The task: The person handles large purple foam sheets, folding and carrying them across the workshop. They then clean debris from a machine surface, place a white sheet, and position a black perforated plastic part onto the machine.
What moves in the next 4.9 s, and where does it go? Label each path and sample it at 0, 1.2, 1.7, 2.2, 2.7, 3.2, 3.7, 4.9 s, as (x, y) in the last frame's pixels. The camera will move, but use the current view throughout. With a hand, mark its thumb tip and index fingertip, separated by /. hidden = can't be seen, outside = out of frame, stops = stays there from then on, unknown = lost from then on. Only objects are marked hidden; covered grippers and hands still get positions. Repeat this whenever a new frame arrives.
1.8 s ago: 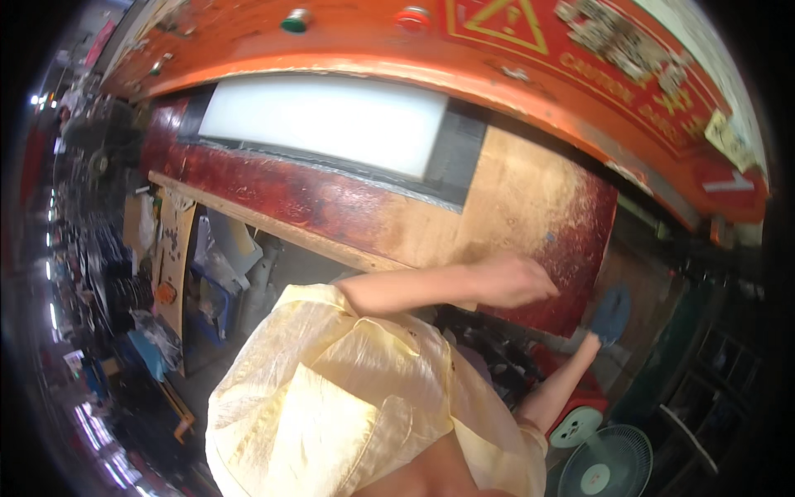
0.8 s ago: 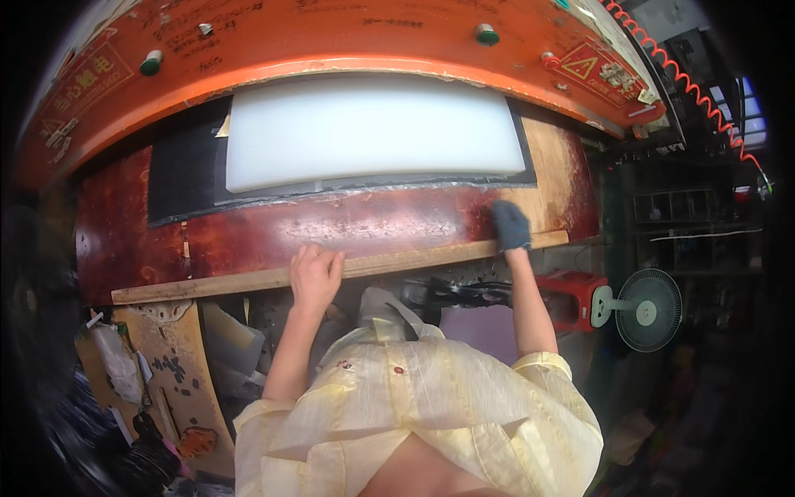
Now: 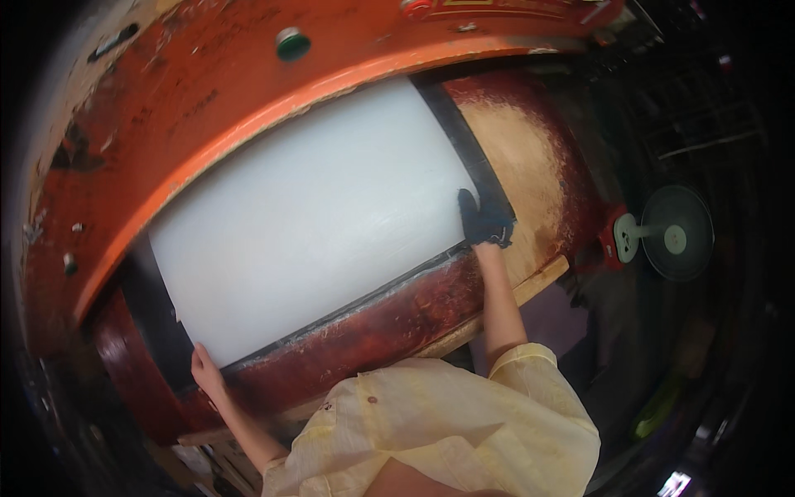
white plastic cutting board: (317, 217) (290, 227) (292, 231) (254, 258) (288, 233) (289, 228) (285, 223) (262, 244)
tan strip with white edge: (173, 301) (173, 301) (173, 301) (173, 301) (177, 287) (178, 310) (131, 363) (131, 363)
small black rectangular sheet: hidden hidden hidden hidden hidden (193, 370) (194, 378) (155, 401)
left hand: (197, 343)/(202, 342) (217, 342)/(214, 341) (180, 328)/(201, 334) (196, 336)/(217, 340) (220, 332)/(187, 306) (198, 361)/(177, 343) (235, 373)/(198, 341) (210, 324)/(186, 312)
right hand: (461, 191)/(480, 179) (486, 184)/(505, 185) (508, 176)/(512, 178) (386, 277)/(360, 277) (353, 285)/(342, 278) (357, 277)/(348, 270) (355, 270)/(343, 269) (316, 274)/(307, 274)

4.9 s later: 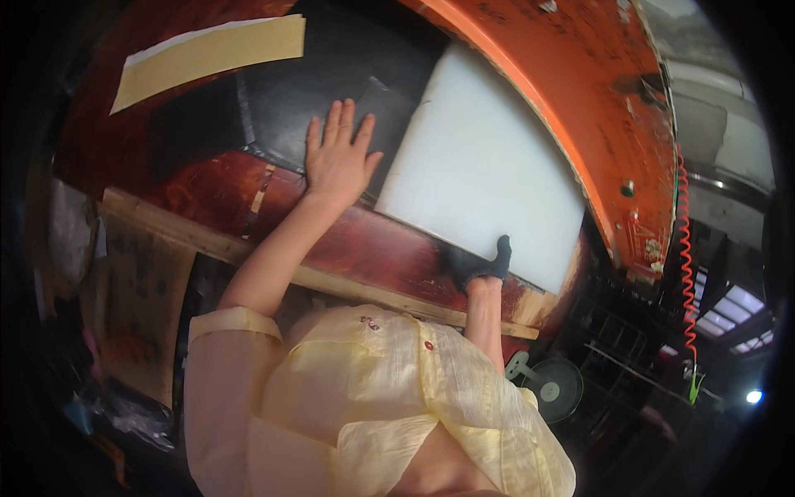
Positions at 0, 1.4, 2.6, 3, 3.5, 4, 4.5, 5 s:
white plastic cutting board: (484, 174) (483, 189) (499, 200) (491, 174) stops
tan strip with white edge: (205, 56) (205, 56) (205, 56) (205, 56) (203, 65) (205, 154) (211, 188) (108, 274)
small black rectangular sheet: (196, 122) (196, 122) (196, 122) (196, 122) (196, 122) (221, 129) (247, 137) (68, 273)
left hand: (376, 153)/(370, 116) (358, 102)/(366, 79) (345, 90)/(354, 67) (279, 88)/(279, 59) (227, 64)/(217, 35) (219, 130)/(213, 89) (242, 142)/(225, 90) (78, 267)/(65, 264)
right hand: (507, 234)/(480, 220) (471, 220)/(455, 208) (505, 239)/(500, 241) (502, 233)/(519, 225) (509, 236)/(522, 229) (511, 236)/(522, 229) stops

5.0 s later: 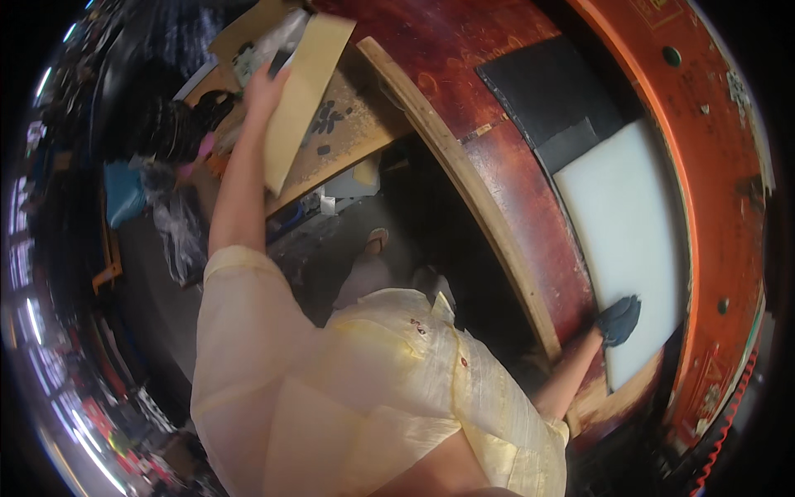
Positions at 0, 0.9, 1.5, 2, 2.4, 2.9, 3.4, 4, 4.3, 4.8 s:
red sliding press table with wooden rail: (522, 211) (529, 190) (548, 160) (561, 177) (561, 177) (561, 177) (562, 222) (563, 245) (588, 265) (607, 314)
tan strip with white edge: (302, 99) (286, 151) (286, 151) (286, 151) (286, 151) (286, 151) (286, 151) (286, 151) hidden hidden
small black rectangular sheet: (281, 61) (264, 141) (264, 141) (264, 141) (264, 141) (264, 141) (264, 141) hidden hidden hidden
white perforated sole-shaped cutting die: hidden hidden (394, 83) (380, 73) (380, 105) (545, 302) (654, 274) stops
left hand: (290, 68)/(275, 60) (427, 212)/(431, 210) (350, 163)/(342, 145) (352, 168)/(343, 151) (347, 164)/(338, 149) (418, 173)/(427, 162) (546, 223)/(540, 218) (545, 207)/(538, 202) (548, 192)/(548, 186) (589, 344)/(598, 332)
right hand: (629, 300)/(636, 298) (551, 283)/(555, 279) (544, 239)/(556, 241) (382, 116)/(408, 79) (376, 111)/(388, 101) (527, 315)/(560, 291) (631, 264)/(656, 271) (573, 369)/(574, 366) (542, 401)/(541, 397) (598, 449)/(598, 448)

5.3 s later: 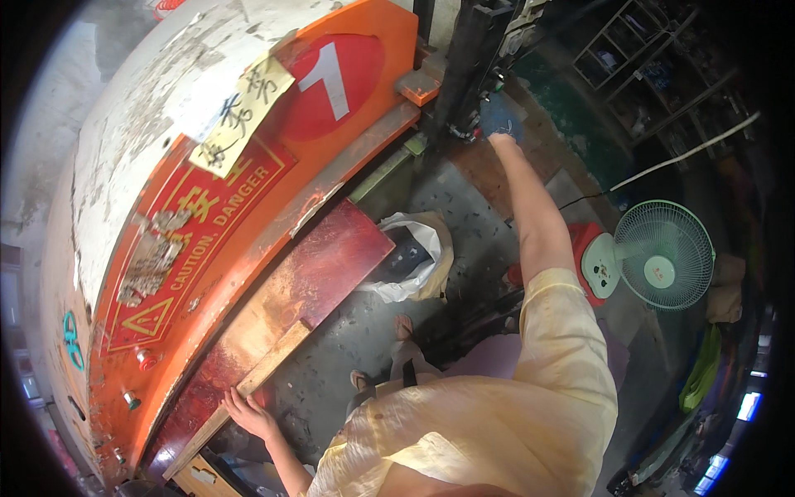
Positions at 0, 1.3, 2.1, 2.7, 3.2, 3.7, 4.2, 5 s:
left hand: (247, 395)/(231, 389) (229, 386)/(219, 388) (233, 384)/(219, 384) (249, 376)/(224, 375) (261, 382)/(225, 375) (259, 387)/(227, 373) (375, 281)/(382, 272) (439, 270)/(449, 264)
right hand: (483, 100)/(488, 101) (496, 108)/(495, 108) (507, 74)/(497, 82) (550, 79)/(561, 85) (426, 219)/(427, 212) (445, 162)/(437, 158) (459, 173)/(472, 169) (478, 146)/(488, 123)

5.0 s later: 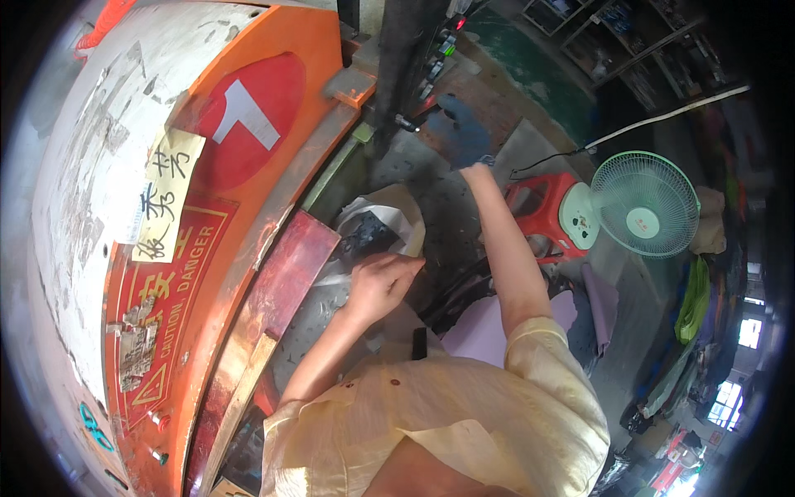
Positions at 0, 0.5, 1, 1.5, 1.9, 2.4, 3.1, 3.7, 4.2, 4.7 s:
red sliding press table with wooden rail: (217, 416) (217, 416) (217, 416) (217, 416) (217, 416) (217, 416) (217, 416) (209, 428) (255, 462) (276, 483)
white perforated sole-shaped cutting die: hidden hidden hidden hidden hidden hidden hidden hidden (207, 451) (211, 435)
black machine lever: (420, 118) (422, 117) (406, 143) (406, 131) (407, 123) (411, 129) hidden hidden hidden hidden
left hand: (408, 270)/(417, 263) (385, 216)/(385, 202) (398, 183)/(390, 168) (442, 136)/(441, 135) (461, 106)/(456, 107) (434, 268)/(429, 268) (250, 427)/(248, 428) (222, 428)/(214, 425) (263, 459)/(264, 458) (307, 479)/(304, 477)
right hand: (430, 129)/(438, 103) (431, 125)/(447, 101) (398, 185)/(396, 173) (370, 159)/(378, 157) (388, 159)/(394, 156) (483, 55)/(480, 64) (445, 286)/(450, 285) (313, 413)/(319, 410) (241, 458)/(225, 432) (229, 447)/(206, 423)

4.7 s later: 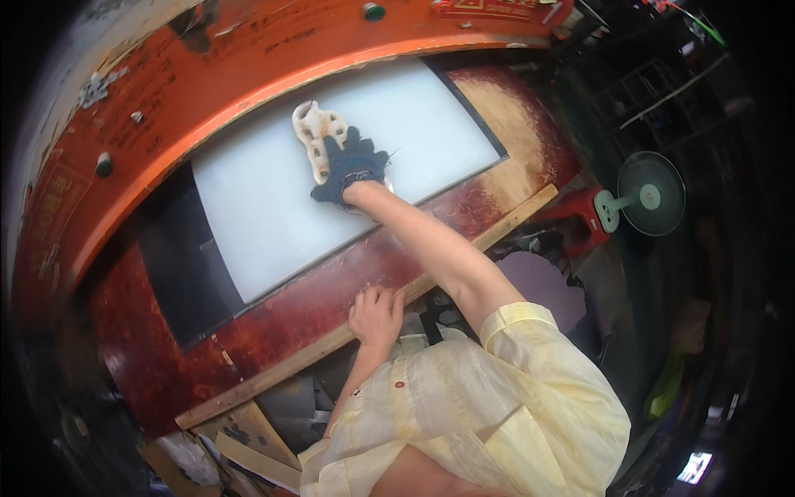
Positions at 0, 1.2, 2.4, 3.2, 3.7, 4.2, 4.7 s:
red sliding press table with wooden rail: (348, 283) (436, 241) stops
white perforated sole-shaped cutting die: (330, 147) (522, 134) (522, 134) (522, 134) hidden hidden hidden
large purple sheet: (526, 302) (526, 302) (526, 302) (526, 302) (526, 302) (512, 312) (617, 314)
left hand: (400, 293)/(392, 292) (362, 278)/(352, 275) (458, 366)/(455, 353) (478, 352)/(474, 351) (459, 321)/(449, 327) (469, 319)/(463, 323) (637, 351)/(628, 352)
right hand: (321, 191)/(331, 136) (476, 348)/(475, 346) (466, 483)/(463, 483) (490, 458)/(484, 458) (507, 420)/(502, 419) (493, 430)/(489, 429) (535, 401)/(527, 402)

